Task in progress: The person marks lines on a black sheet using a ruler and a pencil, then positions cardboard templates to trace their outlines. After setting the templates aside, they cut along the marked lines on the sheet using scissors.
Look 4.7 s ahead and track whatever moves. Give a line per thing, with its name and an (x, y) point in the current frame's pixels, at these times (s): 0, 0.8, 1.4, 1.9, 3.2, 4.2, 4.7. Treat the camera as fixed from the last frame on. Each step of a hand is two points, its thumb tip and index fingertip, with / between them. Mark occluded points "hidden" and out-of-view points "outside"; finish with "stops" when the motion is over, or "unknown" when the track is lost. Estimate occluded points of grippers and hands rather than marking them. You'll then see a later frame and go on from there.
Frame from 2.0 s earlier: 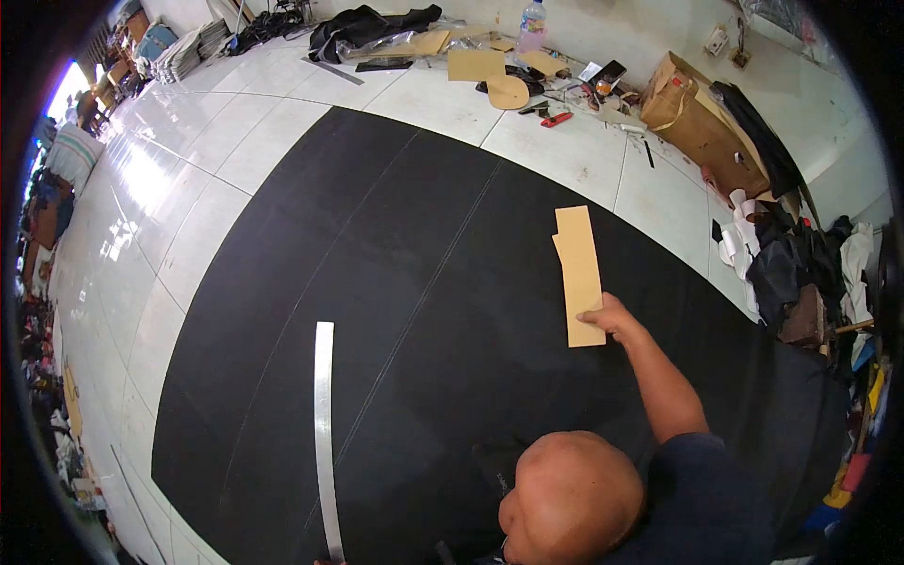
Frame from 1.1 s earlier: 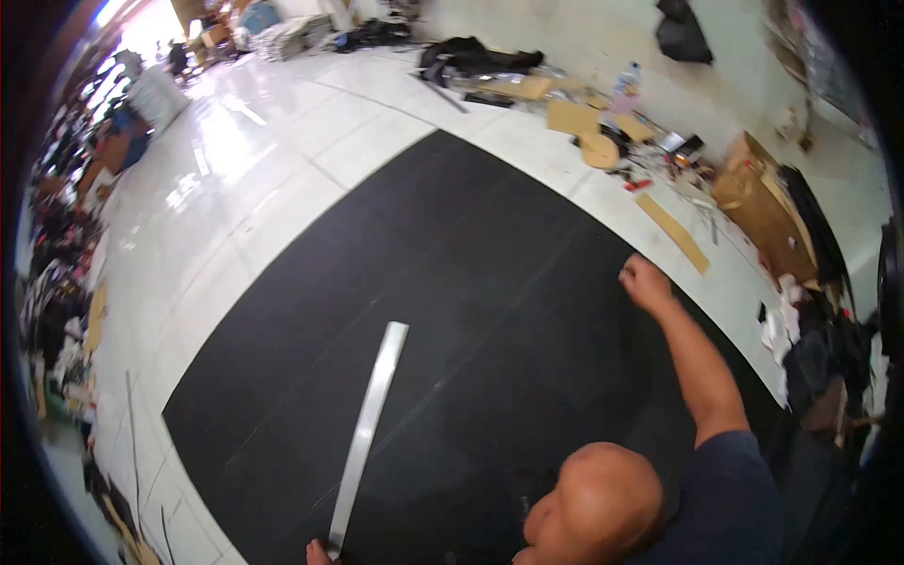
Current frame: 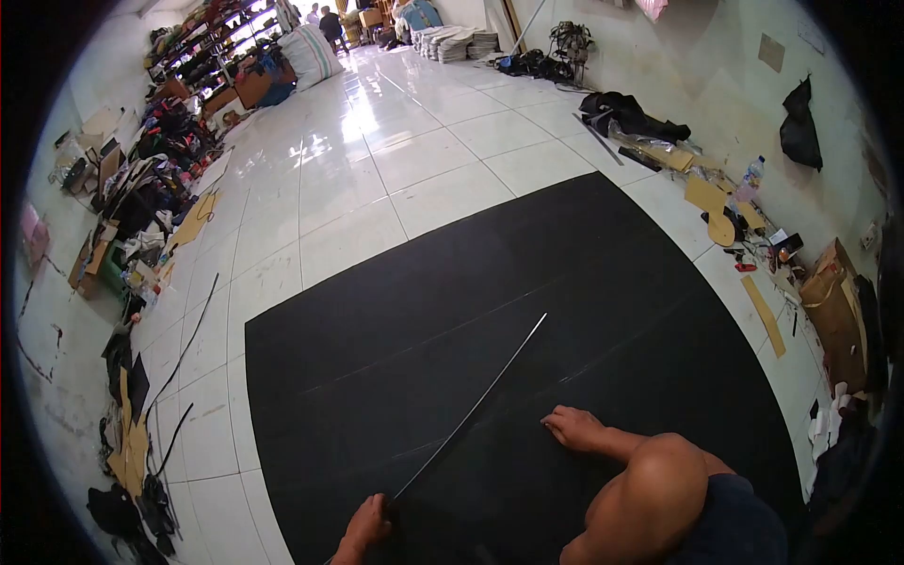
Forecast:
long steel ruler: (463, 420) (442, 442) (505, 354) (601, 133) (484, 162) stops
left hand: (388, 523)/(385, 502) (336, 451)/(342, 441) (269, 509)/(224, 379) (541, 182)/(508, 203) (663, 73)/(656, 86) (714, 204)/(702, 211) unknown
right hand: (548, 430)/(545, 423) (571, 370)/(570, 349) (801, 326)/(792, 305) (734, 140)/(737, 129) (554, 138)/(554, 138) (863, 254)/(865, 257) unknown

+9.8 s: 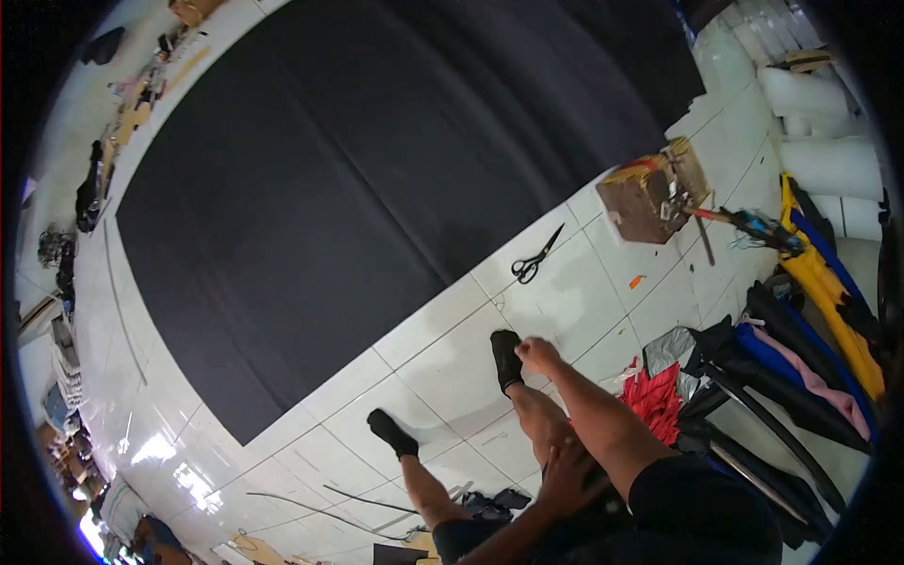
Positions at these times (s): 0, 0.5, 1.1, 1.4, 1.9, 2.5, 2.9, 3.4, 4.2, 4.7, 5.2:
black-handled scissors: (537, 257) (538, 256) (468, 337) (377, 465) (260, 520) (199, 508) (218, 480) (225, 426) (261, 463) (254, 459) (253, 456)
left hand: (602, 474)/(597, 444) (602, 468)/(604, 451) (563, 496)/(563, 478) (402, 554)/(396, 542) outside outside (225, 532)/(228, 531) (238, 448)/(239, 443) stops
right hand: (513, 348)/(521, 350) (517, 268)/(531, 273) (480, 372)/(481, 362) (403, 489)/(407, 476) (272, 535)/(285, 530) (212, 523)/(221, 525) (222, 490)/(232, 489) (230, 437)/(239, 434) (264, 477)/(272, 476) (257, 470)/(264, 470) (256, 467)/(263, 467)

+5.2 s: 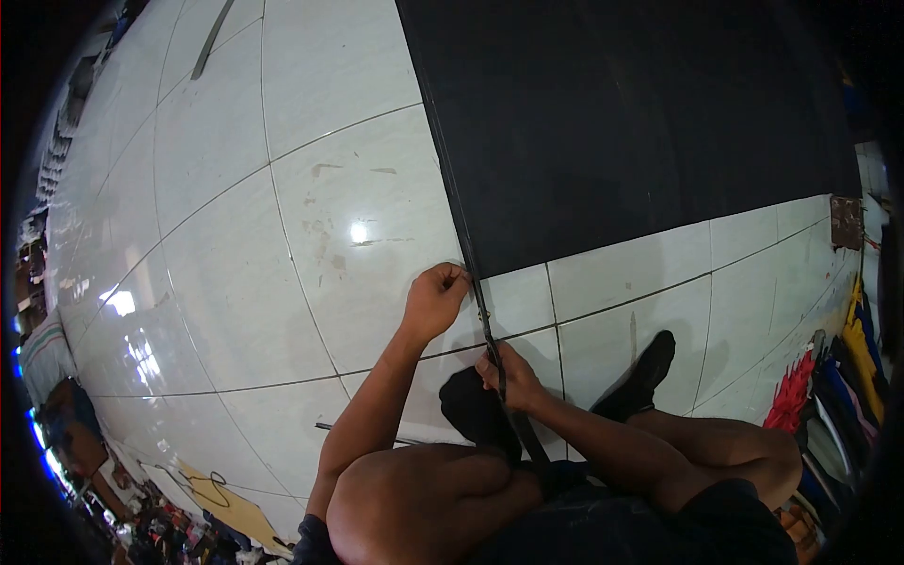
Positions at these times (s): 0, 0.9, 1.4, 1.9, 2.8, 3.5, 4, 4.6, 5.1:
black-handled scissors: (486, 322) (483, 317) (478, 295) (466, 255) (449, 185) (432, 122) (419, 81) (408, 44) (400, 17)
thin black strip of sheet: hidden hidden hidden hidden (460, 277) (450, 241) (443, 212) (438, 194) (433, 174)
left hand: (464, 277)/(465, 282) (463, 279)/(464, 281) (460, 283)/(462, 284) (458, 284)/(459, 285) (453, 289)/(453, 286) stops
right hand: (473, 361)/(485, 364) (471, 352)/(482, 365) (466, 327)/(479, 343) (456, 290)/(471, 316) (430, 210)/(453, 244) (409, 141)/(437, 175) (397, 92)/(420, 128) (385, 53)/(408, 84) (379, 23)/(401, 49)

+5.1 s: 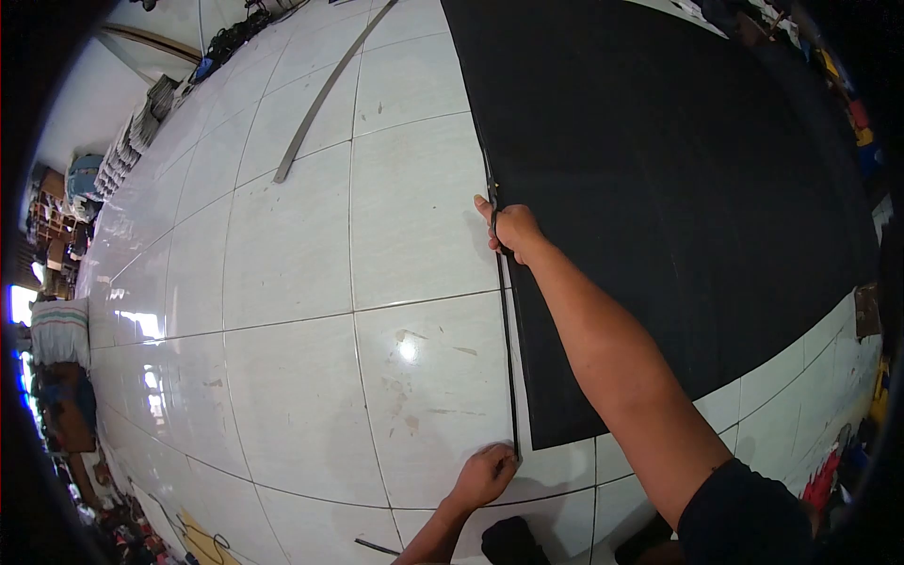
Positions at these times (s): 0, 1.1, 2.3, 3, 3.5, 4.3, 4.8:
black-handled scissors: (493, 194) (490, 166) (487, 160) (486, 157) (481, 134) (469, 88) (463, 66)
thin black strip of sheet: (508, 356) (510, 313) (503, 260) (497, 262) (493, 253) (487, 216) (484, 201)
left hand: (513, 461)/(512, 459) (504, 239)/(484, 207) (494, 236)/(489, 221) (487, 227)/(486, 216) (487, 235)/(485, 222) stops
right hand: (473, 197)/(491, 227) (472, 170)/(487, 199) (473, 172)/(486, 190) (469, 168)/(487, 193) (465, 145)/(484, 165) (454, 94)/(471, 114) (447, 70)/(463, 89)

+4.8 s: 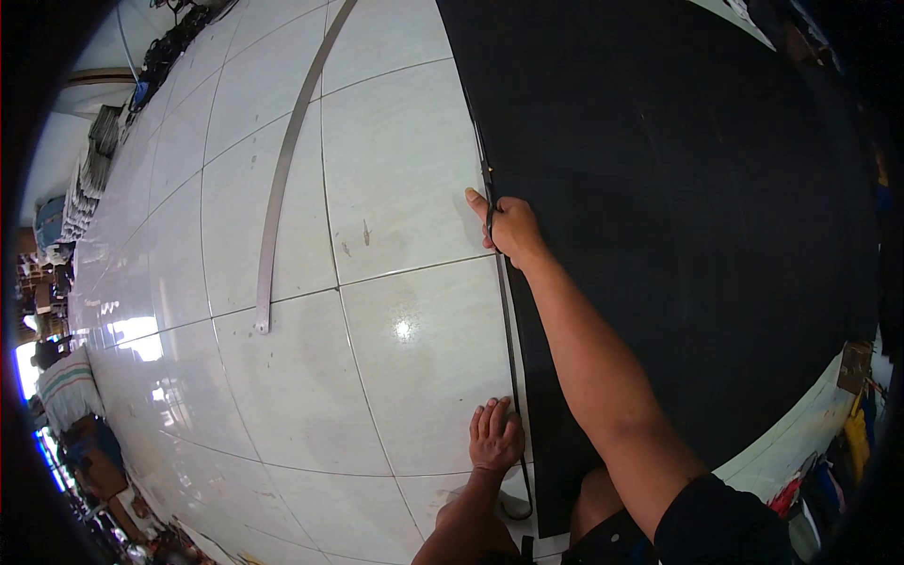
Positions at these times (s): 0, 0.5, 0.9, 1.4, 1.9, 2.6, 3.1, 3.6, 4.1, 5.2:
black-handled scissors: (489, 181) (477, 137) (475, 129) (477, 122) (470, 100) (456, 49) (453, 42) (450, 31) (447, 26) (439, 3)
thin black strip of sheet: (511, 374) (507, 355) (512, 336) (513, 320) (507, 287) (499, 251) (496, 242) (492, 219) (485, 205) (481, 176)
left hand: (515, 424)/(514, 416) (515, 423)/(515, 417) (511, 381)/(497, 367) (484, 206)/(469, 182) (483, 209)/(479, 185) (483, 211)/(478, 185) (484, 211)/(479, 180) (484, 210)/(482, 179) (486, 215)/(480, 185) (486, 215)/(481, 187)
right hand: (465, 193)/(489, 225) (452, 144)/(475, 174) (453, 132)/(474, 164) (455, 134)/(476, 163) (451, 113)/(472, 140) (435, 55)/(456, 78) (431, 43)/(452, 69) (428, 32)/(448, 58) (427, 31)/(446, 53) (421, 6)/(438, 23)

